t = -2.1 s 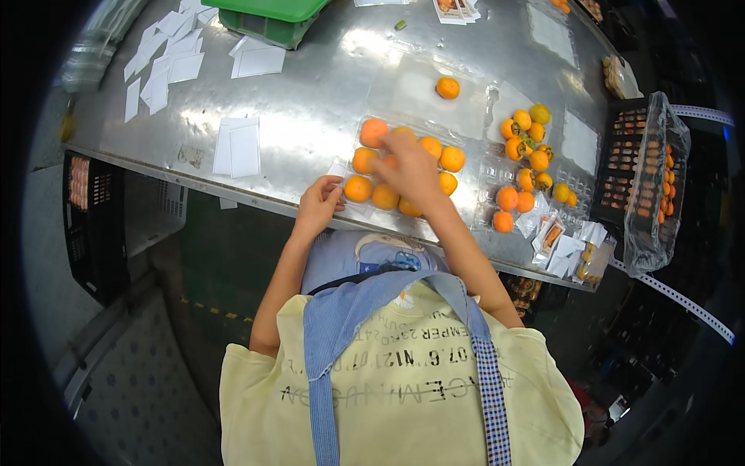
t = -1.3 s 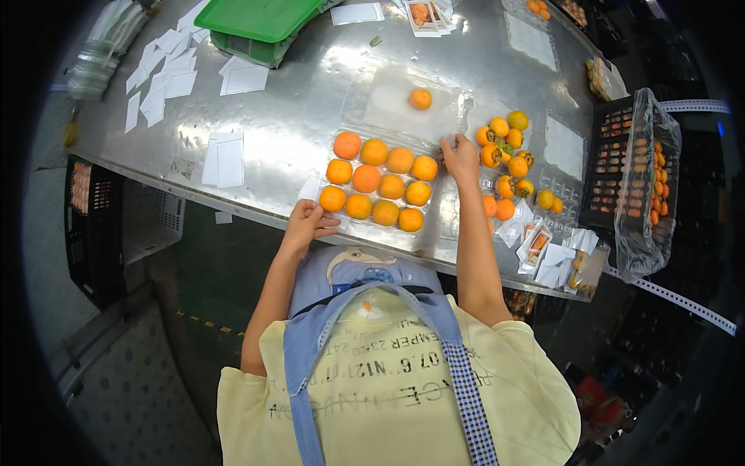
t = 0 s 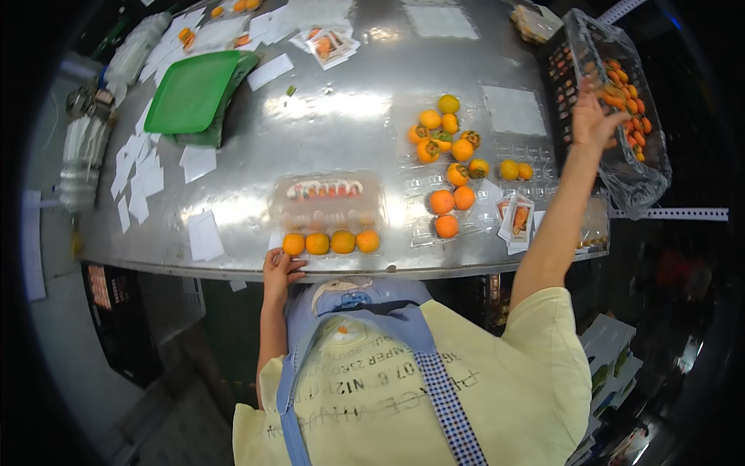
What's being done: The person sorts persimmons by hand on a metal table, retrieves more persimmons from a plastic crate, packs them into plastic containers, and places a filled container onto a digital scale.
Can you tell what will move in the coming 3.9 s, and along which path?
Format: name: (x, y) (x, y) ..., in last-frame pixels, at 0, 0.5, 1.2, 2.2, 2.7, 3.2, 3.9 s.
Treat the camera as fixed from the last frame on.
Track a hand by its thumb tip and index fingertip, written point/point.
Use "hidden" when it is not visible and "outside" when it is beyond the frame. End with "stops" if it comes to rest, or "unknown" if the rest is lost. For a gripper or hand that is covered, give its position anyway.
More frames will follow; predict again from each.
clear plastic clamshell container of persimmons: (329, 217) (329, 217) (297, 208) (217, 82) (177, 99) (177, 98) (195, 89)
left hand: (286, 253)/(285, 250) (264, 241)/(270, 239) (231, 207)/(233, 217) (165, 86)/(170, 88) (122, 108)/(126, 106) (123, 109)/(127, 108) (140, 96)/(144, 98)
right hand: (622, 111)/(589, 80) (365, 215)/(383, 201) (330, 206)/(343, 196) (190, 84)/(211, 85) (203, 90)/(220, 86) (203, 106)/(216, 103) (196, 104)/(208, 100)

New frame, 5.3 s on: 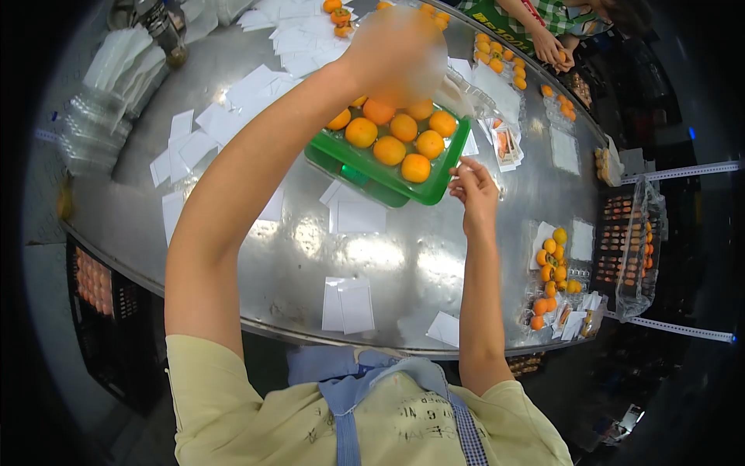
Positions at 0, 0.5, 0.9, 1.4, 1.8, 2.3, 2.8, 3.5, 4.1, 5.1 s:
clear plastic clamshell container of persimmons: (393, 130) (399, 115) (394, 112) (403, 121) (427, 119) (415, 126) (401, 123) stops
reddish-orange persimmon: hidden hidden hidden hidden (356, 61) (477, 246) (508, 291) stops
left hand: (423, 55)/(427, 53) (444, 39)/(445, 36) (440, 39)/(441, 37) (433, 34)/(434, 31) (450, 35)/(450, 30) (437, 30)/(438, 26) (421, 27)/(423, 22) (418, 25)/(419, 18) (414, 23)/(415, 17) (412, 26)/(414, 19)
right hand: (463, 167)/(461, 160) (436, 139)/(437, 131) (427, 111)/(428, 101) (366, 71)/(366, 61) (372, 72)/(382, 56) (503, 238)/(489, 232) (525, 285)/(538, 283) (566, 285)/(568, 279) (549, 279)/(562, 279) (568, 261)/(573, 261)

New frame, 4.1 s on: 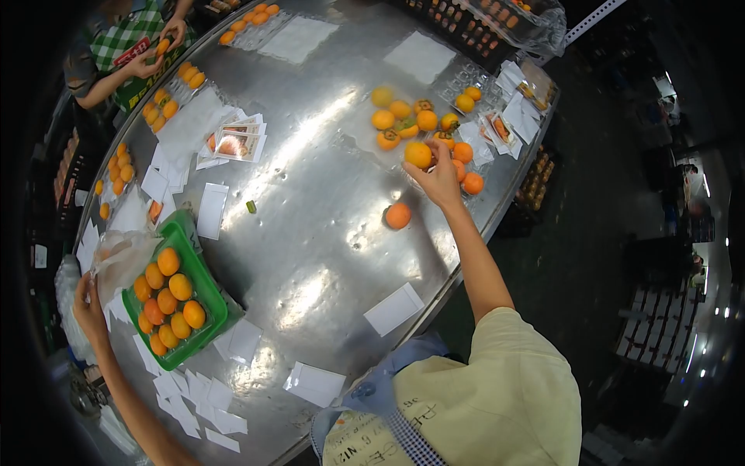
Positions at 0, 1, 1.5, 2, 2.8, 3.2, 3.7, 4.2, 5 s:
clear plastic clamshell container of persimmons: (165, 301) (165, 298) (165, 300) (165, 300) (164, 301) (159, 306) (149, 327) (151, 334) (157, 347)
yellow-orange persimmon: (418, 155) (392, 158) stops
yellow-orange persimmon: (383, 120) (383, 120) (378, 119) (388, 157) (342, 218) (318, 238) (215, 310) hidden hidden
left hand: (91, 282)/(87, 273) (92, 288)/(88, 279) (92, 286)/(89, 278) (93, 287)/(89, 279) (96, 291)/(92, 283) (97, 292)/(92, 284) (95, 285)/(92, 280) (90, 285)/(91, 281) (134, 340)/(126, 332)
right hand: (406, 165)/(423, 140) (411, 111)/(415, 102) (378, 127)/(385, 119) (369, 174)/(387, 136) (336, 230)/(345, 206) (307, 255)/(311, 222) (208, 327)/(204, 304) (128, 325)/(117, 297) (223, 360)/(215, 363)

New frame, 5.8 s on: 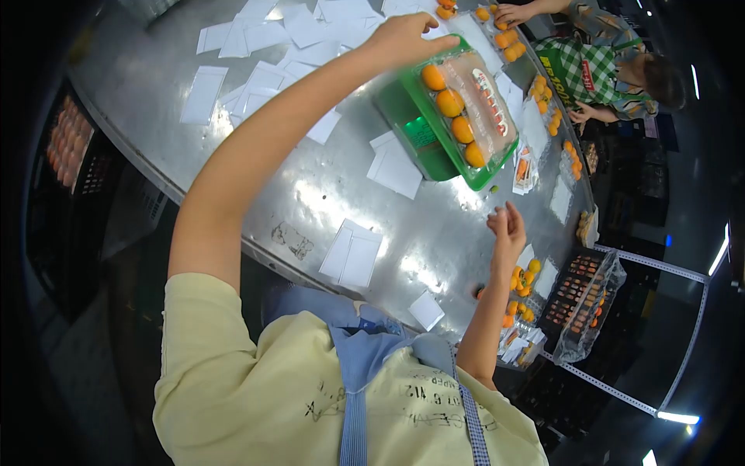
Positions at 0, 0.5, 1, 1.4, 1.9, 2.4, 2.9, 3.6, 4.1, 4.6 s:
clear plastic clamshell container of persimmons: (469, 107) (471, 107) (496, 211) (445, 262) (446, 264) (444, 264) (444, 260) (446, 261) (447, 263) (440, 260)
left hand: (455, 48)/(431, 26) (464, 69)/(450, 62) (473, 218)/(461, 179) (421, 269)/(412, 244) (412, 283)/(390, 268) (414, 282)/(405, 281) (414, 280)/(410, 279) (412, 285)/(408, 283) (411, 256)/(403, 260) (405, 251)/(398, 251)
right hand: (503, 212)/(506, 204) (504, 139)/(490, 150) (515, 253)/(513, 238) (471, 284)/(470, 273) (452, 312)/(444, 304) (447, 300)/(439, 296) (442, 298)/(439, 297) (444, 302)/(438, 300) (467, 289)/(460, 292) (460, 284)/(459, 290)

